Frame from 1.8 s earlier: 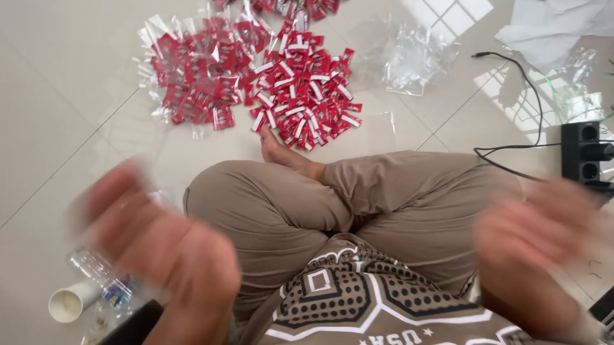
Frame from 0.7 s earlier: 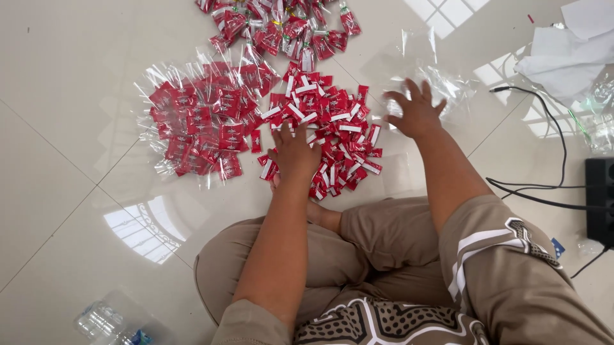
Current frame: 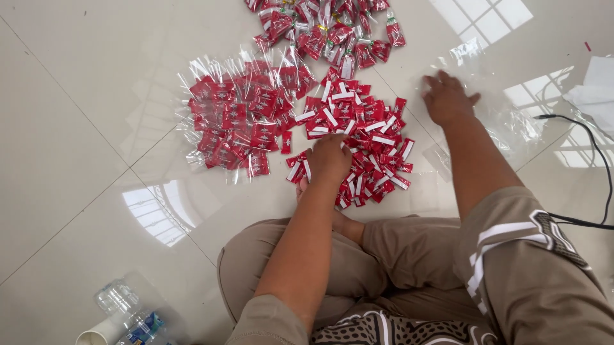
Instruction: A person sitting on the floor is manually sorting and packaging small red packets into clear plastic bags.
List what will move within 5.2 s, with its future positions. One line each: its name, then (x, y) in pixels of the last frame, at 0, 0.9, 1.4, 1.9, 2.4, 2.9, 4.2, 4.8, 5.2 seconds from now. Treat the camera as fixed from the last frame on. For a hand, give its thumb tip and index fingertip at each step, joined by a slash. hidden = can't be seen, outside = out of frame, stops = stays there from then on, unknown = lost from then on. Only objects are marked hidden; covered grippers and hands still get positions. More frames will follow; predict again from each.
clear plastic bag with red packets: hidden (258, 151) (330, 146) (348, 140) (369, 185) (383, 188) (370, 177) (373, 176) (380, 179)
left hand: (343, 149)/(344, 135) (277, 153)/(261, 134) (328, 147)/(322, 134) (338, 152)/(323, 148) (359, 189)/(361, 175) (378, 185)/(370, 163) (372, 184)/(362, 161) (374, 184)/(369, 166) (378, 186)/(372, 169)
right hand: (429, 93)/(429, 78) (365, 171)/(356, 150) (354, 156)/(362, 139) (362, 153)/(364, 151) (376, 201)/(378, 183) (403, 178)/(406, 171) (386, 184)/(385, 167) (383, 185)/(384, 173) (398, 177)/(396, 166)

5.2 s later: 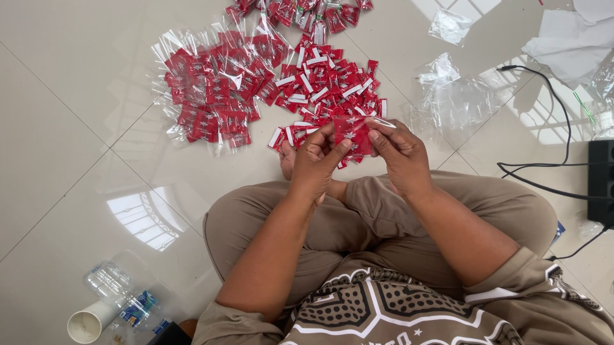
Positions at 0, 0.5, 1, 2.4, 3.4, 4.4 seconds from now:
clear plastic bag with red packets: (353, 135) (352, 129) (343, 136) (343, 130) (347, 142) (373, 148)
left hand: (352, 141)/(345, 126) (346, 138)/(339, 122) (330, 133)/(329, 131) (340, 134)/(336, 133) (347, 136)/(347, 128) (370, 157)/(361, 147)
right hand: (371, 131)/(368, 121) (370, 133)/(373, 128) (358, 142)/(359, 130) (359, 144)/(361, 131) (365, 134)/(364, 126) (373, 118)/(373, 122)

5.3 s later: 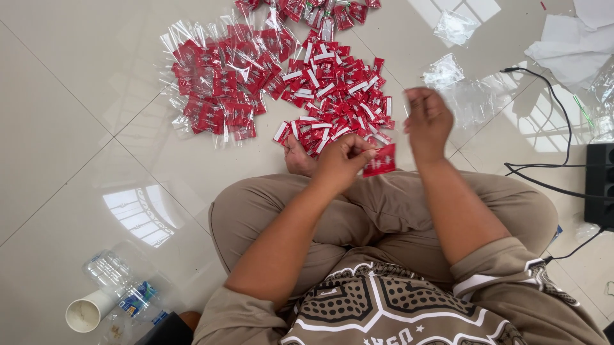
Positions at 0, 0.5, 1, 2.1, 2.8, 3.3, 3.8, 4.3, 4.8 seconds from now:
clear plastic bag with red packets: (379, 157) (251, 111) (234, 85) hidden hidden hidden hidden hidden hidden
clear plastic bag: (455, 29) (455, 29) (455, 29) (455, 29) (443, 85) (396, 111) (367, 137) stops
left hand: (370, 154)/(368, 149) (244, 108)/(244, 108) (262, 118)/(263, 94) (292, 105)/(295, 84) (290, 115)/(290, 94) (351, 123)/(343, 112) (355, 138)/(360, 140) (366, 141)/(367, 147) (358, 138)/(363, 142)
right hand: (407, 94)/(405, 95) (309, 117)/(300, 97) (315, 101)/(305, 86) (449, 62)/(446, 41) (445, 89)/(448, 90) (397, 112)/(393, 102) (371, 119)/(365, 131) (373, 122)/(373, 135) (380, 118)/(372, 133)

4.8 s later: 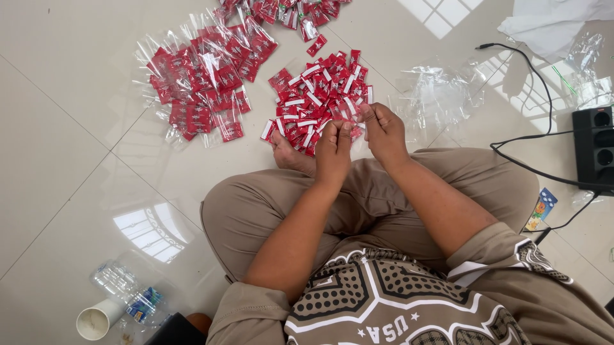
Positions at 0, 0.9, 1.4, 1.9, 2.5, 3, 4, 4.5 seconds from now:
clear plastic bag: (351, 121) (350, 125) (366, 122) (348, 112) (348, 111) (340, 110) (329, 109) (334, 118)
left hand: (344, 124)/(350, 128) (355, 128)/(351, 116) (366, 131)/(364, 133) (352, 125)/(353, 125) (355, 127)/(354, 126) (344, 121)/(343, 125) (340, 118)/(338, 122) (312, 113)/(324, 104)
right hand: (365, 102)/(359, 118) (357, 108)/(359, 116) (382, 90)/(373, 91) (356, 109)/(357, 117) (359, 105)/(358, 113) (357, 106)/(354, 102) (347, 117)/(345, 106) (347, 135)/(330, 124)

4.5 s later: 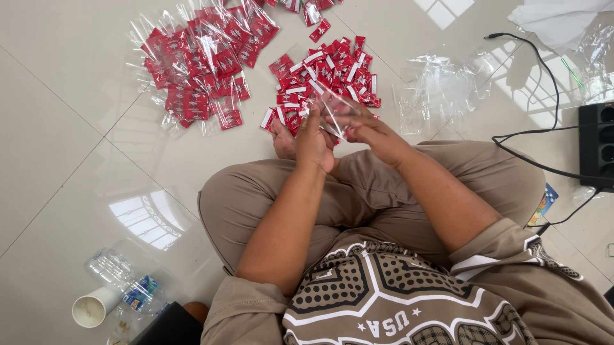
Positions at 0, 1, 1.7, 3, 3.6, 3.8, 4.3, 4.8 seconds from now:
clear plastic bag: (335, 110) (336, 109) (331, 113) (303, 99) (299, 95) (300, 93) (312, 94) (327, 93)
small red packet: hidden hidden hidden hidden (352, 98) (354, 84) (352, 93) (337, 94)
left hand: (312, 104)/(325, 95) (311, 102)/(322, 85) (313, 107)/(321, 93) (290, 101)/(294, 92) (288, 88)/(290, 85) (285, 87)/(288, 87) (299, 91)/(301, 89) (323, 96)/(322, 87)
right hand: (349, 128)/(331, 117) (340, 120)/(332, 125) (329, 138)/(329, 113) (337, 103)/(327, 87) (353, 104)/(347, 93) (358, 88)/(352, 77) (358, 102)/(360, 93) (345, 102)/(349, 96)

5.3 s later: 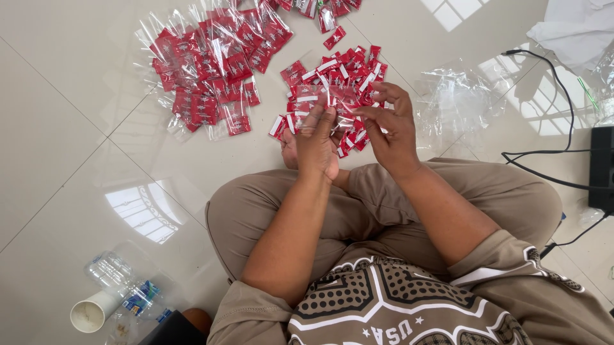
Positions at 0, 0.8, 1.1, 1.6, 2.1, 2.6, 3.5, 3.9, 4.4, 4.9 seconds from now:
clear plastic bag: (331, 105) (343, 112) (342, 116) (344, 119) (343, 115) (324, 104) (317, 106) (319, 104) (321, 99) (325, 99)
small red packet: (343, 103) (338, 97) (335, 98) (335, 99) (333, 98) (311, 92) (306, 95) (314, 92) stops
small red packet: hidden hidden hidden hidden hidden (379, 106) (366, 101) (343, 111) (373, 86) (355, 107)
left hand: (333, 110)/(326, 97) (327, 107)/(336, 112) (325, 109)/(333, 113) (328, 108)/(335, 115) (327, 106)/(332, 115) (304, 102)/(308, 104) (305, 103)/(308, 103) (316, 103)/(316, 99) (315, 107)/(309, 98) (320, 108)/(309, 99)
right hand: (362, 113)/(353, 107) (371, 117)/(343, 102) (368, 121)/(340, 106) (363, 123)/(336, 104) (365, 128)/(349, 120) (384, 108)/(374, 99) (372, 98)/(380, 78) (354, 117)/(355, 108) (381, 93)/(384, 83) (360, 110)/(364, 103)

